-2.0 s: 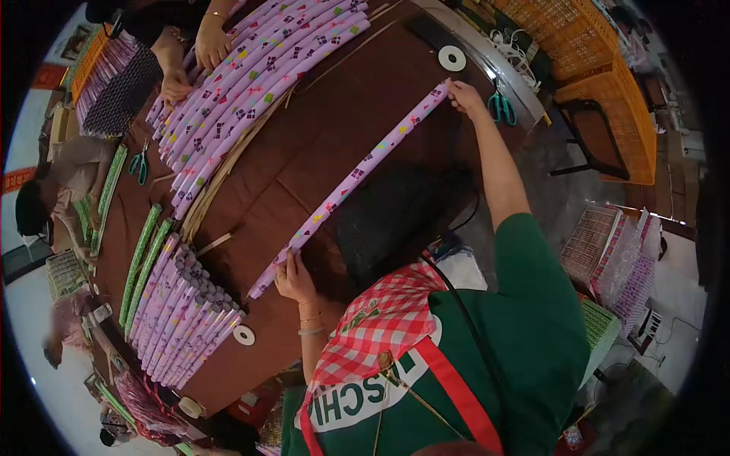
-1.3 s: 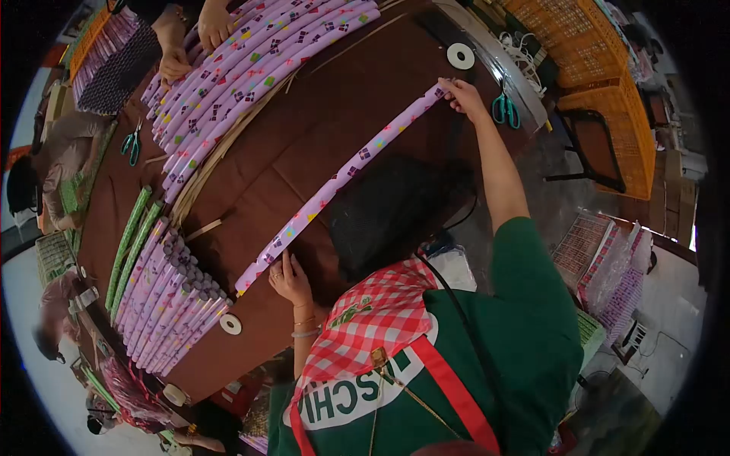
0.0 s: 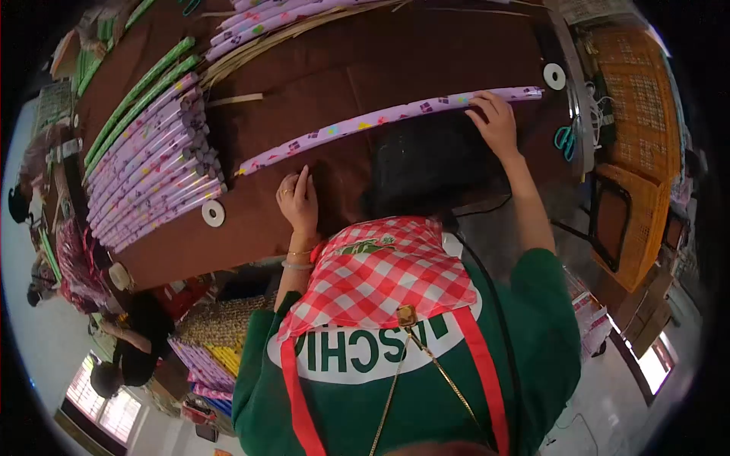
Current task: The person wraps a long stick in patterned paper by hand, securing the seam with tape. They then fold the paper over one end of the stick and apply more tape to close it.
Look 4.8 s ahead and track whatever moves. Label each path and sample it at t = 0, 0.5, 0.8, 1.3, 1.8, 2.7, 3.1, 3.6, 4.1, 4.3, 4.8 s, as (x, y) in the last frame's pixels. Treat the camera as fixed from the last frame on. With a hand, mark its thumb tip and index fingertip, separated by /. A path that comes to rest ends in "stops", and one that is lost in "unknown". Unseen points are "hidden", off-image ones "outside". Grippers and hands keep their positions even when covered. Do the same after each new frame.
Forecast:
purple patterned paper-wrapped stick: (379, 117) (375, 108) (381, 106) (415, 102) (425, 118) (432, 115) stops
left hand: (309, 178)/(306, 167) (315, 166)/(314, 154) (361, 150)/(368, 138) (524, 110)/(514, 107) (529, 106)/(525, 105) (532, 108)/(525, 104) stops
right hand: (471, 110)/(475, 101) (433, 104)/(425, 81) (477, 97)/(479, 78) (529, 90)/(526, 91) (549, 107)/(550, 98) (547, 99)/(542, 91) stops

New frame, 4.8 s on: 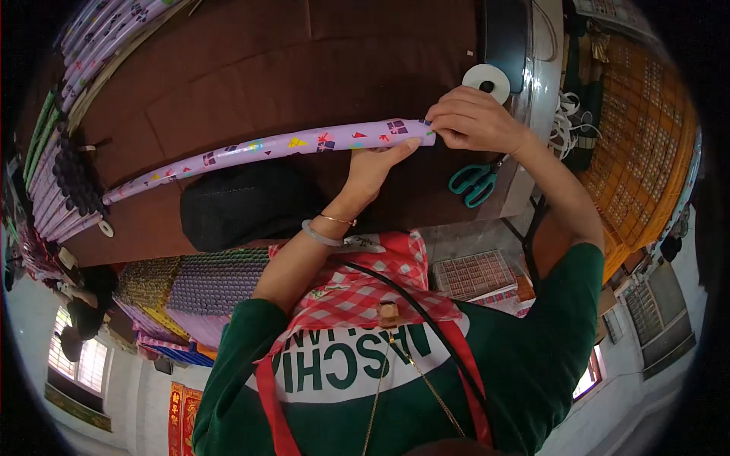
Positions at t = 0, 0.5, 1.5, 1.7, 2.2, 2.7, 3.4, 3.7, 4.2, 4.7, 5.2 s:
right hand: (443, 128)/(439, 125) (442, 127)/(439, 121) (433, 125)/(435, 121) (436, 130)/(434, 124) (429, 132)/(427, 125) (428, 134)/(426, 122) (417, 131)/(414, 122) (419, 126)/(416, 119) (412, 135)/(408, 125) (408, 132)/(407, 121) (399, 134)/(399, 125)

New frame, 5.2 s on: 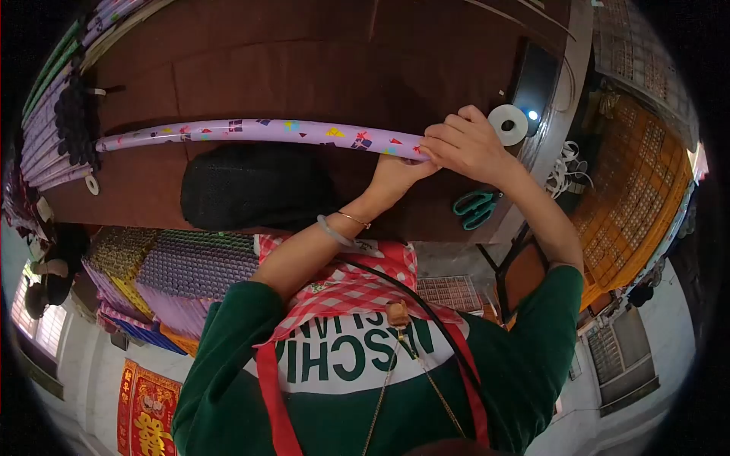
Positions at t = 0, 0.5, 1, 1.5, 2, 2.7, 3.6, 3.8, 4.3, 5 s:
left hand: (436, 163)/(431, 155) (440, 164)/(437, 155) (437, 164)/(430, 153) (436, 165)/(429, 154) (438, 162)/(432, 154) (437, 161)/(429, 148) (435, 162)/(425, 142) (434, 162)/(424, 142) (437, 163)/(427, 139) (439, 165)/(438, 151)
right hand: (430, 150)/(433, 143) (427, 140)/(429, 137) (421, 151)/(418, 140) (421, 145)/(418, 137) (416, 140)/(418, 135) (405, 141)/(400, 128) (392, 142)/(390, 130) (390, 142)/(387, 131) (386, 130)/(387, 126) (451, 162)/(459, 115)

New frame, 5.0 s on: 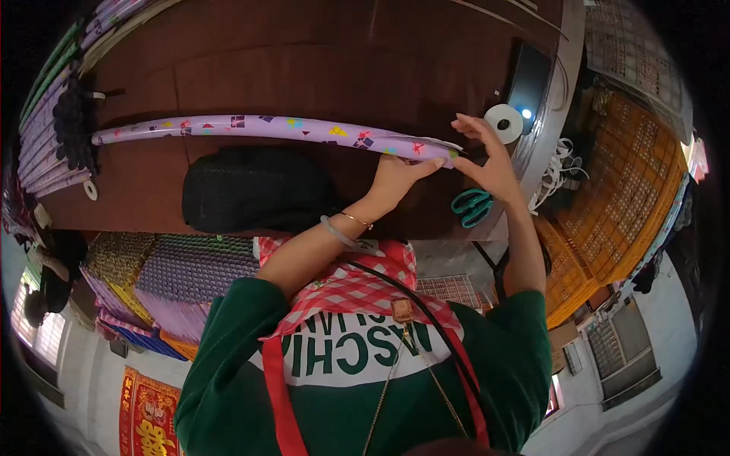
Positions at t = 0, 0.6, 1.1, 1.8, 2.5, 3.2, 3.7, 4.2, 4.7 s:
purple patterned paper-wrapped stick: (273, 127) (279, 135) (280, 138) (284, 134) (281, 134) (284, 133) stops
left hand: (439, 163)/(437, 150) (445, 175)/(445, 157) (446, 180)/(440, 155) (440, 174)/(438, 158) (419, 160)/(414, 143) (421, 163)/(410, 138) (424, 171)/(416, 146) stops
right hand: (451, 160)/(458, 115) (448, 186)/(433, 135) (452, 190)/(429, 159) (451, 186)/(437, 150) (440, 178)/(430, 147) (444, 171)/(438, 158) (447, 173)/(442, 159) (447, 190)/(443, 160) (465, 193)/(453, 131)

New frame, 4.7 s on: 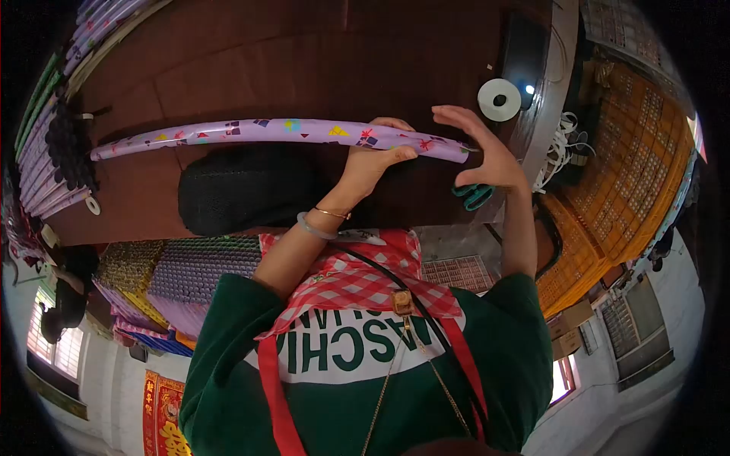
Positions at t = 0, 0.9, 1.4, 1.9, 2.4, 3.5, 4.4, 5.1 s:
purple patterned paper-wrapped stick: (270, 130) (271, 131) (269, 135) (264, 137) (258, 134) (259, 129) (258, 131) (254, 126)
left hand: (415, 152)/(405, 129) (416, 152)/(407, 130) (425, 161)/(414, 134) (434, 172)/(427, 146) (431, 163)/(417, 138) (431, 157)/(418, 129) (420, 153)/(411, 131) (404, 152)/(399, 130)
right hand: (458, 178)/(441, 112) (415, 174)/(375, 128) (436, 174)/(375, 115) (435, 166)/(373, 137) (477, 138)/(391, 154) (485, 167)/(474, 123) (470, 170)/(450, 182) (456, 161)/(449, 193)

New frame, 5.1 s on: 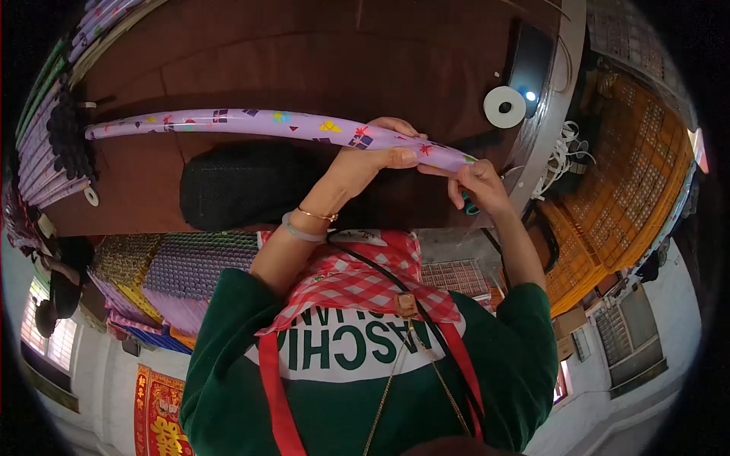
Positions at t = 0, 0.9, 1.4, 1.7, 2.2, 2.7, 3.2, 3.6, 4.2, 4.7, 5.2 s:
purple patterned paper-wrapped stick: (261, 122) (266, 120) (272, 122) (272, 121) (272, 126) (273, 128) stops
left hand: (410, 155)/(406, 133) (413, 159)/(405, 136) (417, 156)/(411, 131) (416, 155)/(407, 122) (423, 168)/(415, 129) (426, 174)/(418, 131) (426, 175)/(419, 134) (426, 176)/(419, 140) (427, 176)/(427, 147) (428, 177)/(428, 149) (430, 178)/(430, 153)
right hand: (461, 166)/(453, 197) (455, 164)/(455, 173) (393, 157)/(373, 91) (388, 158)/(362, 106) (389, 128)/(370, 114) (376, 146)/(359, 134) (377, 153)/(359, 136) (386, 167)/(361, 137) (393, 143)/(371, 130) (396, 141)/(370, 123) (396, 150)/(369, 127)

